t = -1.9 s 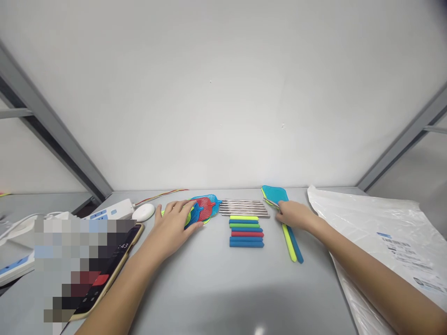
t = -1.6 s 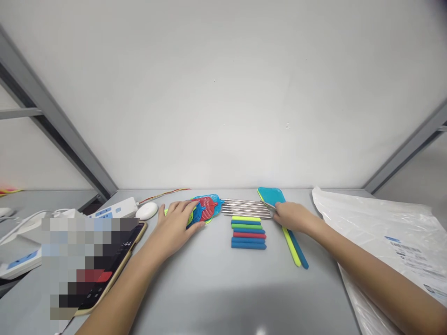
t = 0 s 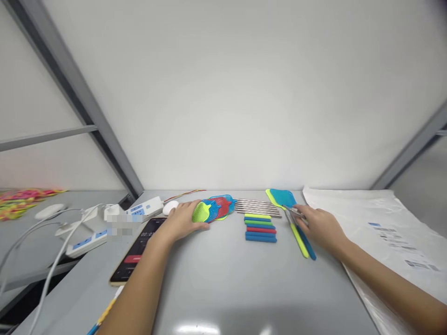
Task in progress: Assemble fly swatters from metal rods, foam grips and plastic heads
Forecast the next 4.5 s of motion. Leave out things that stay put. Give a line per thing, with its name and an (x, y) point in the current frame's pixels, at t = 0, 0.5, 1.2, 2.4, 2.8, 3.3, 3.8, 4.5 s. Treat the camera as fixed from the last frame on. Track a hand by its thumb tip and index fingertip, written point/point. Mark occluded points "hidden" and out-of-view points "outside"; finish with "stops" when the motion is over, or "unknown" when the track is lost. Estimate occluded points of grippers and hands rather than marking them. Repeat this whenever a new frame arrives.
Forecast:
neon yellow swatter head: (198, 213) (201, 212) (224, 228) (260, 248) (249, 241) stops
telescopic metal rod with yellow grip: (295, 212) (256, 266) (271, 235) (289, 217) (285, 219) (276, 229) stops
blue swatter head: (210, 210) (210, 210) (210, 201) (209, 210) stops
left hand: (207, 226)/(202, 203) (210, 218)/(208, 207) (217, 203)/(219, 206) (280, 238)/(267, 225) (259, 261)/(250, 221) (249, 256)/(258, 221) (251, 257)/(262, 224) (252, 255)/(263, 223)
right hand: (297, 217)/(294, 209) (258, 253)/(258, 255) (279, 223)/(278, 226) (294, 215)/(296, 214) (288, 217)/(289, 214) (287, 229)/(279, 221) stops

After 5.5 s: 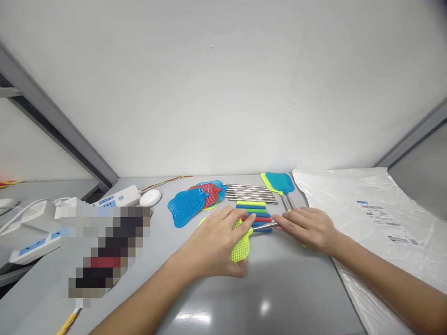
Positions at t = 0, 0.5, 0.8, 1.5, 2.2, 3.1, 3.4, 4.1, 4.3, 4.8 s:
neon yellow swatter head: (237, 245) (230, 208) (227, 195) (203, 192) (207, 196) (196, 193) (197, 191) (207, 191) (206, 190) (218, 190)
telescopic metal rod with yellow grip: (270, 224) (276, 208) (277, 203) (265, 218) (269, 221) (239, 243) (244, 249) (248, 247) (248, 246) (251, 245)
left hand: (242, 260)/(258, 221) (217, 210)/(204, 171) (229, 208)/(240, 200) (214, 196)/(229, 194) (227, 199)/(239, 200) (212, 192)/(231, 199) (215, 194)/(236, 206) (224, 200)/(247, 219) (225, 201)/(247, 222) (239, 211)/(254, 220)
right hand: (283, 226)/(274, 219) (285, 214)/(279, 206) (287, 214)/(278, 200) (280, 228)/(272, 220) (284, 232)/(275, 224) (259, 273)/(247, 257) (260, 278)/(245, 265) (253, 268)/(243, 262) (251, 264)/(243, 259) (254, 260)/(247, 261)

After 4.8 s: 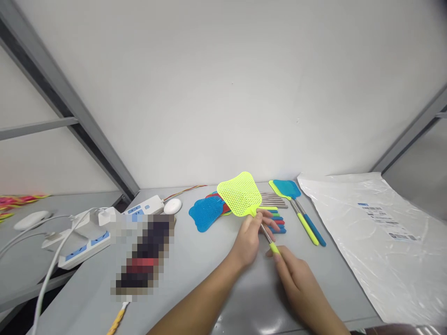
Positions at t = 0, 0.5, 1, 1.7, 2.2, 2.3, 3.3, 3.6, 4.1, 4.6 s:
neon yellow swatter head: (240, 195) (238, 197) (234, 196) (244, 193) (244, 193) (244, 193) (248, 189) (240, 187) (246, 185) (240, 187)
telescopic metal rod with yellow grip: (271, 243) (269, 248) (267, 246) (275, 241) (275, 242) (275, 242) (273, 237) (270, 232) (275, 234) (274, 234)
left hand: (260, 211)/(273, 219) (253, 213)/(265, 229) (245, 208)/(261, 220) (250, 203)/(265, 211) (252, 204)/(264, 212) (252, 204)/(265, 213) (264, 210)/(272, 220) (256, 207)/(264, 215) (265, 210)/(275, 218) (261, 209)/(269, 215)
right hand: (276, 255)/(268, 258) (272, 259)/(271, 271) (272, 258)/(267, 265) (282, 253)/(273, 261) (279, 256)/(272, 252) (280, 255)/(273, 254) (278, 252)/(269, 253) (277, 254)/(271, 251) (280, 252)/(279, 261) (278, 253)/(279, 260)

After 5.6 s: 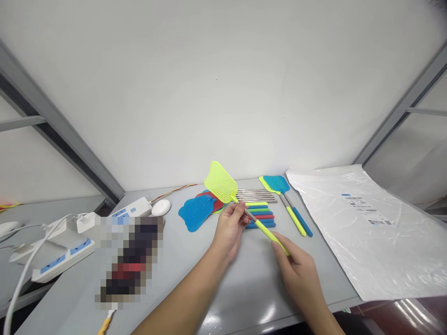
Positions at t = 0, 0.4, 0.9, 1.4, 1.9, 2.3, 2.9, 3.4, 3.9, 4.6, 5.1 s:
neon yellow swatter head: (221, 181) (221, 183) (223, 194) (225, 189) (222, 188) (204, 178) (202, 170) (210, 170) (209, 173) (189, 167) (195, 164)
telescopic metal rod with yellow grip: (260, 224) (262, 225) (270, 221) (267, 226) (266, 225) (255, 220) (259, 217) (262, 221) (260, 218) (255, 213) (260, 218)
left hand: (244, 202)/(246, 209) (242, 200)/(251, 201) (240, 199)/(247, 195) (248, 204)/(257, 207) (244, 200)/(251, 204) (225, 189)/(232, 194) (248, 203)/(256, 210) (257, 209)/(266, 217) (259, 211)/(267, 214) (241, 198)/(251, 202) (255, 208)/(262, 213)
right hand: (276, 245)/(269, 234) (278, 243)/(270, 235) (289, 233)/(285, 229) (277, 239)/(274, 239) (278, 239)/(271, 238) (277, 242)/(270, 240) (285, 243)/(281, 245) (280, 243)/(277, 243) (267, 226)/(263, 229) (272, 231)/(268, 230) (272, 233)/(267, 231)

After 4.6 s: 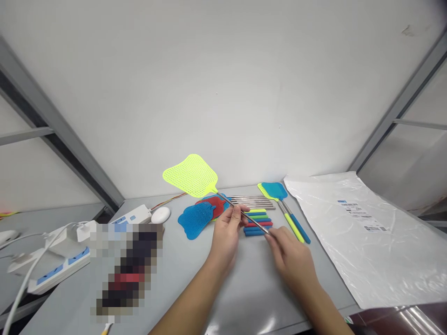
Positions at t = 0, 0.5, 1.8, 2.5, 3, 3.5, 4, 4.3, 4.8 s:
neon yellow swatter head: (191, 176) (196, 172) (186, 168) (170, 155) (165, 157) (129, 149) (125, 154) (126, 156) (94, 168)
telescopic metal rod with yellow grip: (254, 221) (258, 225) (254, 222) (250, 218) (246, 218) (236, 211) stops
left hand: (240, 205)/(250, 209) (254, 215)/(260, 220) (245, 209)/(251, 215) (252, 213)/(259, 220) (235, 203)/(242, 209) (226, 199)/(235, 205) (231, 201)/(239, 205) (236, 204)/(245, 210) (219, 197)/(228, 201)
right hand: (270, 238)/(267, 237) (271, 240)/(266, 238) (271, 240)/(267, 238) (274, 242)/(269, 240) (269, 239)/(266, 237) (263, 229)/(259, 229) (263, 225)/(264, 223) (257, 222)/(260, 228) (271, 220)/(280, 228)

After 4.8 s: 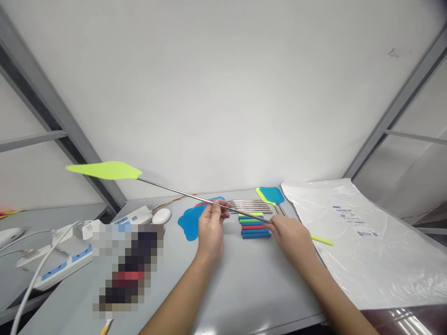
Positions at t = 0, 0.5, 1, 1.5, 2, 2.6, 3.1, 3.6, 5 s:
neon yellow swatter head: (106, 170) (108, 168) (87, 163) (84, 155) (87, 155) (119, 179) (112, 180) (108, 172) (110, 151)
telescopic metal rod with yellow grip: (236, 211) (234, 214) (223, 207) (221, 208) (215, 203) (241, 212) (229, 211) (219, 208) (208, 204)
left hand: (218, 200)/(227, 203) (237, 211)/(245, 215) (234, 207)/(243, 209) (239, 209)/(248, 212) (229, 202)/(236, 205) (191, 193)/(202, 195) (193, 196)/(206, 197) (248, 212)/(252, 212) (244, 212)/(246, 212)
right hand: (267, 223)/(276, 232) (273, 231)/(279, 239) (287, 227)/(288, 231) (281, 229)/(285, 237) (297, 229)/(301, 236) (330, 239)/(330, 235) (330, 238)/(325, 233) (326, 238)/(322, 234) (304, 236)/(298, 228)

